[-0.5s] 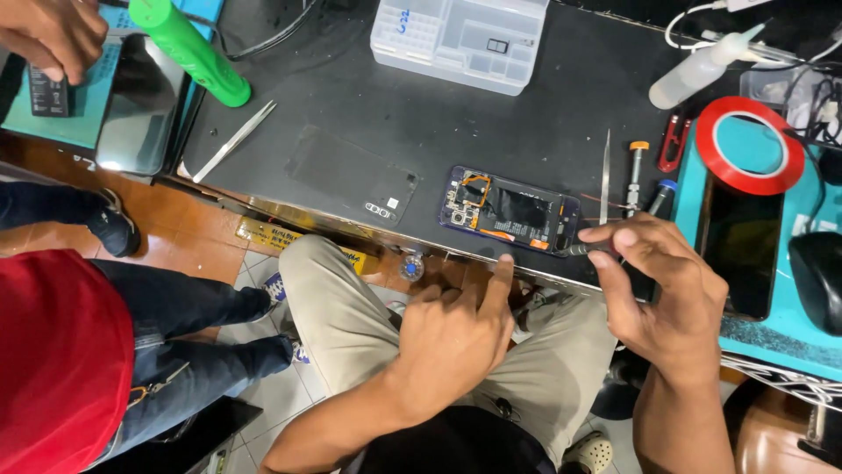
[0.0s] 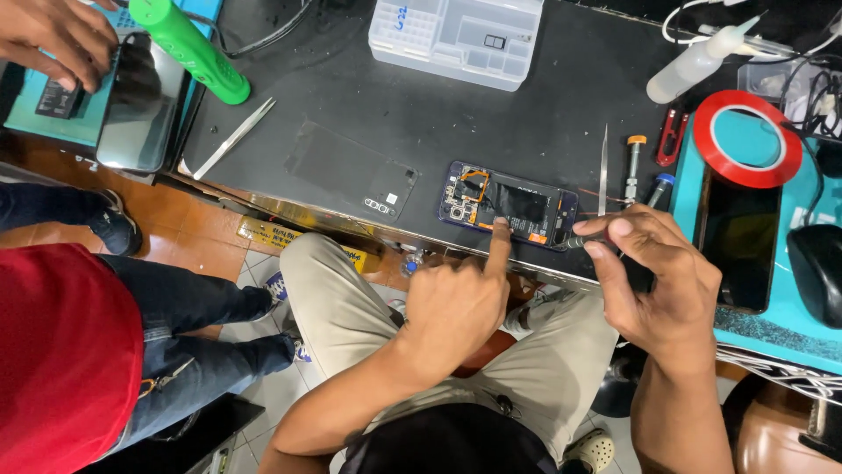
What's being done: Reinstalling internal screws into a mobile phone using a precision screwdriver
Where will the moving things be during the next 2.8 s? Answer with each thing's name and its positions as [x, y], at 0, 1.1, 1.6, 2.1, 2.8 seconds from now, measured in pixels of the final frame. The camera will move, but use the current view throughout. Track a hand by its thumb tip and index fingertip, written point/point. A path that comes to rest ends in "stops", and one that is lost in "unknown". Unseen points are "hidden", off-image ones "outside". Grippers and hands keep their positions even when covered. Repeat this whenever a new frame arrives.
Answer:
left hand: [492, 277]/[499, 217] [526, 292]/[544, 248] [526, 290]/[543, 248] [521, 292]/[541, 247] [522, 292]/[547, 251]
right hand: [593, 243]/[617, 241] [595, 243]/[627, 229] [577, 250]/[599, 217] [570, 254]/[618, 226] [568, 247]/[622, 219]

